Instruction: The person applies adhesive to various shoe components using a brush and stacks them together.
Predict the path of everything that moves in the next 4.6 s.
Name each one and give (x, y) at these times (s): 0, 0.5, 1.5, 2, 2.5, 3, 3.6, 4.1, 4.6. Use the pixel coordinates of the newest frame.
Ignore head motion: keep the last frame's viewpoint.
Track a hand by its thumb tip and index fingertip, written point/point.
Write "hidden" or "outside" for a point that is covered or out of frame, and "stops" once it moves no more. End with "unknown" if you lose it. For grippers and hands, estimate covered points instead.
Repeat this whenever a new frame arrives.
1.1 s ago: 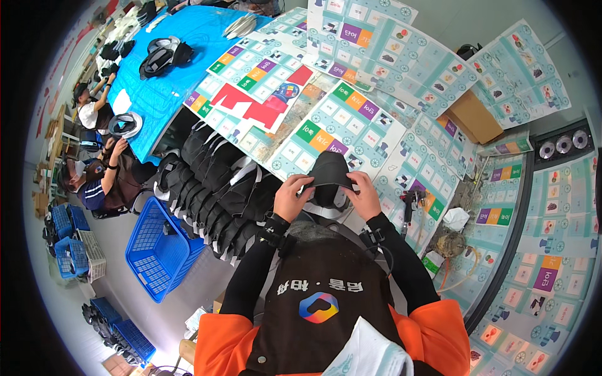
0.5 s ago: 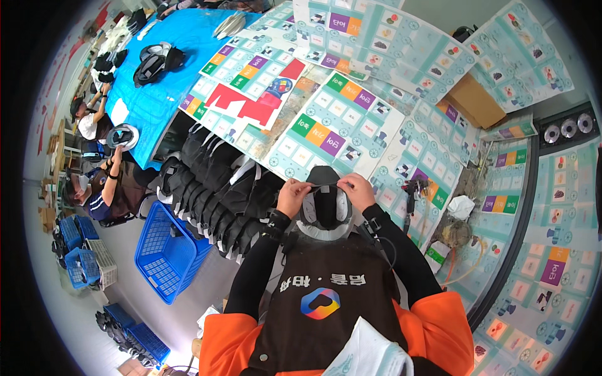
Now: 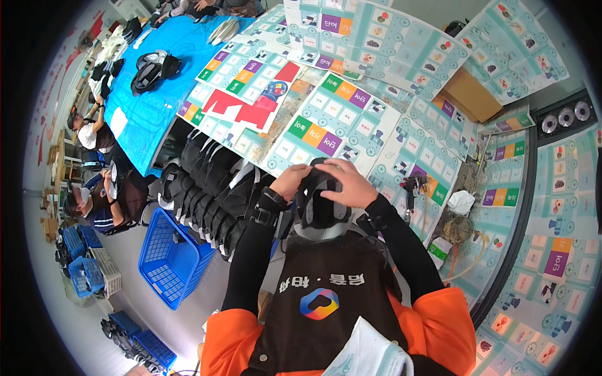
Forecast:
black and grey shoe upper: (323, 200) (343, 166) (359, 155) (370, 168) (371, 170) (369, 169) (366, 172) (370, 169) (371, 172)
black adhesive spray gun: (410, 187) (410, 187) (430, 186) (389, 191) (391, 193) (391, 191) (392, 194) (392, 193) (401, 194)
left hand: (310, 168)/(315, 169) (323, 164)/(320, 150) (366, 164)/(364, 155) (373, 161)/(368, 157) (375, 164)/(371, 161) (373, 164)/(367, 162) (369, 166)/(364, 163) (374, 165)/(370, 161) (376, 168)/(371, 164)
right hand: (328, 185)/(326, 165) (375, 165)/(379, 164) (425, 189)/(431, 186) (385, 202)/(383, 196) (386, 203)/(386, 199) (386, 197)/(384, 194) (383, 203)/(380, 200) (383, 205)/(382, 201) (392, 203)/(393, 200)

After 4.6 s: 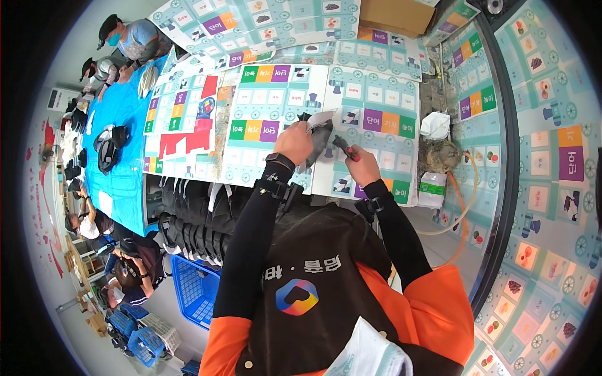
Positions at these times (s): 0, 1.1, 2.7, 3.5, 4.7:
black and grey shoe upper: (319, 135) (94, 132) (96, 220) stops
left hand: (310, 132)/(305, 131) (109, 183)/(99, 189) (250, 356)/(250, 340) (242, 304)/(248, 297) (269, 281)/(275, 279)
right hand: (348, 158)/(350, 154) (363, 119)/(358, 111) (232, 209)/(234, 213) (198, 216)/(204, 225) (152, 315)/(161, 312)

